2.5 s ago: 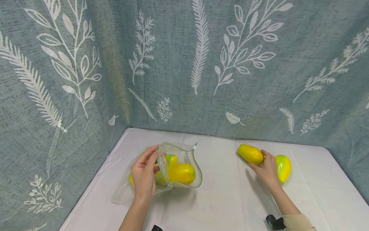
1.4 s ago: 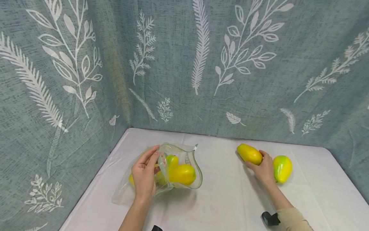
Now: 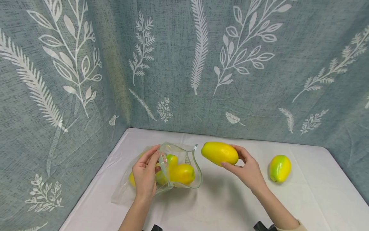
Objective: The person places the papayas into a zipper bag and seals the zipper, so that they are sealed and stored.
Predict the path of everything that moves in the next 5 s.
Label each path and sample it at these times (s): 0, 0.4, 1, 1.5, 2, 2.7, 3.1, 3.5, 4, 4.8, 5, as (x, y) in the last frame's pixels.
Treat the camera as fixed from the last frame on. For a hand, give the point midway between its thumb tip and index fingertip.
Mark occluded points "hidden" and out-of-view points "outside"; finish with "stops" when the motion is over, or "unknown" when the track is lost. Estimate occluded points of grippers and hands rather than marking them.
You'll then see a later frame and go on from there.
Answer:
yellow papaya: (220, 153) (200, 159) (164, 167) stops
green and yellow papaya: (280, 168) (280, 168) (280, 168) (280, 168) (280, 168) (281, 168) (281, 168) (280, 168) (280, 168) (278, 166) (272, 163)
right hand: (217, 153) (198, 157) (187, 161) (219, 158) (243, 158) (269, 163) (272, 165) (274, 166) (272, 166) (270, 165) (263, 163)

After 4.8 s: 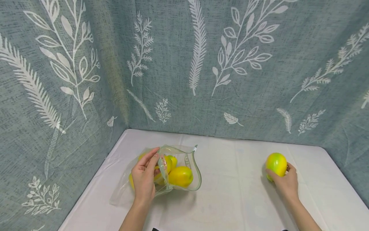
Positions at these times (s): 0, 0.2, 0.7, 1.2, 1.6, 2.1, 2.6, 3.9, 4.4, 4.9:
clear zipper bag with green seal: (160, 176) (160, 176) (159, 176) (159, 174) (158, 172) (156, 173) (156, 174) (165, 177) (163, 178) (165, 183)
yellow papaya: (162, 169) (162, 169) (162, 169) (159, 173) (154, 177) (153, 180) (154, 180) hidden (151, 184) (158, 193)
green and yellow papaya: (276, 166) (270, 163) (247, 160) (225, 160) (206, 159) (176, 165) (163, 161) (172, 163) (171, 165) (175, 173)
left hand: (152, 150) (153, 150) (152, 149) (151, 146) (149, 143) (148, 142) (150, 143) (163, 154) (173, 165) (190, 182)
right hand: (268, 165) (262, 162) (240, 159) (217, 157) (201, 155) (180, 155) (176, 159) (194, 156) (196, 158) (200, 158)

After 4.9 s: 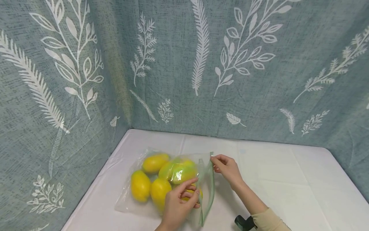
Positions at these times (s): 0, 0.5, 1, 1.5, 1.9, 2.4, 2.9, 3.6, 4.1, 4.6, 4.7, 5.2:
yellow papaya: (161, 192) (169, 202) stops
green and yellow papaya: (179, 171) (187, 172) stops
left hand: (193, 183) (197, 168) (202, 148) (202, 154) (202, 154) (203, 154) (201, 151) (199, 149) (198, 146) (198, 146) stops
right hand: (202, 158) (203, 158) (203, 158) (202, 158) (202, 158) (202, 160) (202, 165) (202, 172) (202, 176) (202, 180) (202, 181) (203, 189)

